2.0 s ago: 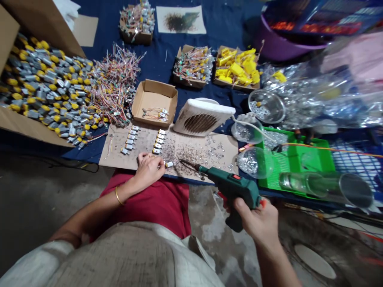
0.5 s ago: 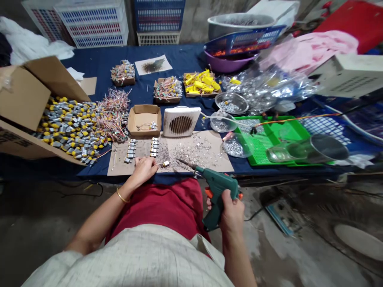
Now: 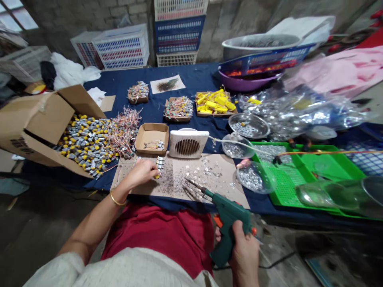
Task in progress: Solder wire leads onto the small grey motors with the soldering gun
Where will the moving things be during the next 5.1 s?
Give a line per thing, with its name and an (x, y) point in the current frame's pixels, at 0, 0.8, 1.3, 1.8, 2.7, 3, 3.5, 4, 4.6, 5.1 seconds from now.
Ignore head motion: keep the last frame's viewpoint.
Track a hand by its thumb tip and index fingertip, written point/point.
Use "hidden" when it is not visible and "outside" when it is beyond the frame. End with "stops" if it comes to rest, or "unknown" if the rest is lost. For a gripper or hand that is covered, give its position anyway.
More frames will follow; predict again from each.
green soldering gun: (230, 217) (234, 209) (220, 201) (207, 193) (218, 204) (203, 184) (205, 186) (203, 189) (200, 187) (194, 189)
small grey motor with wire leads: (157, 175) (163, 143) hidden hidden hidden hidden hidden hidden hidden hidden
thin red and white wire lead: hidden hidden hidden hidden (168, 187) (174, 189) (176, 187) (177, 189) (176, 191) (171, 188)
left hand: (159, 170)/(157, 175) (162, 139)/(163, 140) (141, 153)/(143, 145) (112, 163)/(113, 164) (163, 187)/(163, 187) (168, 191)/(169, 189) (170, 190)/(172, 187) (172, 193)/(173, 188) (172, 196)/(174, 191) (174, 195)/(174, 194)
right hand: (231, 217)/(224, 225) (234, 208)/(228, 217) unknown

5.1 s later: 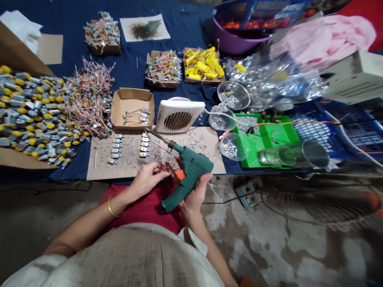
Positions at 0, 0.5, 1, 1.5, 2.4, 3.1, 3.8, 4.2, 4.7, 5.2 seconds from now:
green soldering gun: (192, 168) (212, 184) (230, 200) (220, 198) (221, 198) (217, 196) (201, 195) (218, 204) (224, 205) (225, 203)
thin red and white wire lead: (166, 168) (162, 171) (171, 177) (171, 179) (171, 175) stops
left hand: (168, 174)/(167, 172) (163, 170)/(163, 171) (172, 167)/(169, 172) (174, 165)/(171, 172) (172, 161)/(169, 166) stops

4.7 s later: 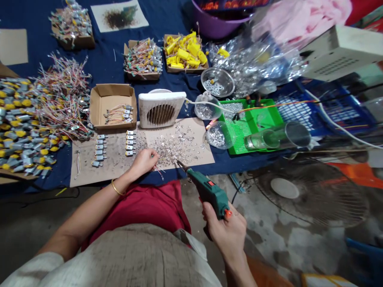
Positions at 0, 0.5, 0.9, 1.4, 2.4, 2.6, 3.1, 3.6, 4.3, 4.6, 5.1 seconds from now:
green soldering gun: (210, 194) (211, 192) (209, 189) (202, 168) (198, 165) (198, 165) (197, 165) (204, 169) (205, 170) (205, 170) (204, 166)
thin red and white wire lead: (159, 171) (158, 171) (159, 171) (161, 163) (163, 162) (162, 162) (162, 162) (162, 163) (162, 163) (162, 163) (140, 164)
left hand: (159, 156)/(158, 161) (159, 156)/(157, 161) (159, 156)/(158, 161) (159, 148)/(159, 154) (158, 150)/(159, 154) (158, 150)/(159, 153) (158, 150)/(159, 154) (158, 149)/(159, 154) (158, 150)/(159, 153) (158, 150)/(159, 153) (139, 155)/(138, 157)
right hand: (205, 201)/(203, 203) (205, 198)/(203, 201) (204, 197)/(203, 201) (199, 172)/(199, 185) (194, 168)/(195, 182) (194, 168)/(196, 182) (192, 170)/(194, 181) (200, 174)/(199, 187) (201, 174)/(199, 186) (200, 173)/(199, 187) (201, 172)/(197, 184)

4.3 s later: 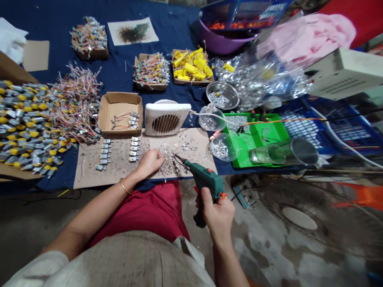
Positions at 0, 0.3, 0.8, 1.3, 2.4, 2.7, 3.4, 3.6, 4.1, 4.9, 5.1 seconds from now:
green soldering gun: (206, 182) (206, 182) (206, 177) (190, 176) (190, 179) (189, 178) (174, 179) (170, 178) (162, 165) (158, 164) (158, 163)
thin red and white wire lead: (164, 171) (163, 171) (141, 170) hidden hidden (140, 179) (132, 161) (132, 161) (131, 157) stops
left hand: (160, 157)/(161, 161) (160, 157)/(161, 160) (142, 162)/(140, 163) (137, 173)/(138, 171) (131, 165)/(133, 167) (133, 164)/(134, 164) (130, 165)/(132, 165) (129, 162)/(132, 163) (128, 157)/(130, 159) stops
right hand: (202, 185)/(200, 198) (201, 185)/(200, 199) (202, 183)/(198, 195) (186, 183)/(183, 189) (186, 185)/(185, 193) (186, 183)/(185, 192) (172, 185)/(178, 201) (168, 183)/(172, 196) (158, 172)/(165, 183) (154, 169)/(165, 183) (154, 169)/(164, 183)

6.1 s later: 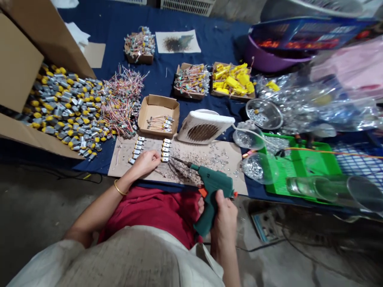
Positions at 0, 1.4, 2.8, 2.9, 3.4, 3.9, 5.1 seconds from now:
green soldering gun: (212, 187) (204, 192) (194, 187) (193, 187) (194, 188) (219, 186) (221, 179)
right hand: (216, 189)/(209, 200) (204, 200)/(196, 215) (194, 196)/(196, 219) (193, 196)/(195, 217) (192, 198)/(195, 217) (234, 189)/(205, 189) (218, 185)/(205, 193)

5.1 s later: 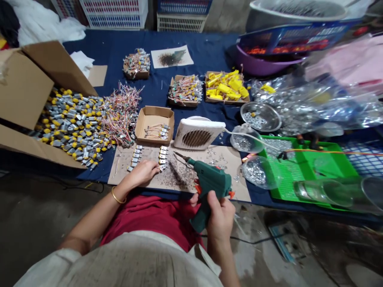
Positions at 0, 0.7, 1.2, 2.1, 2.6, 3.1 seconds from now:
green soldering gun: (211, 183) (229, 197) (228, 215) (227, 232) (224, 224) (234, 223)
small grey motor with yellow cap: (162, 167) (166, 125) hidden hidden hidden hidden
thin red and white wire lead: (158, 168) (160, 127) hidden hidden hidden hidden
left hand: (159, 168)/(157, 172) (164, 124)/(163, 124) unknown
right hand: (208, 189)/(197, 198) (227, 202)/(213, 208) (227, 223)/(209, 219) (230, 241)/(211, 223) (221, 232)/(210, 218) (234, 232)/(220, 216)

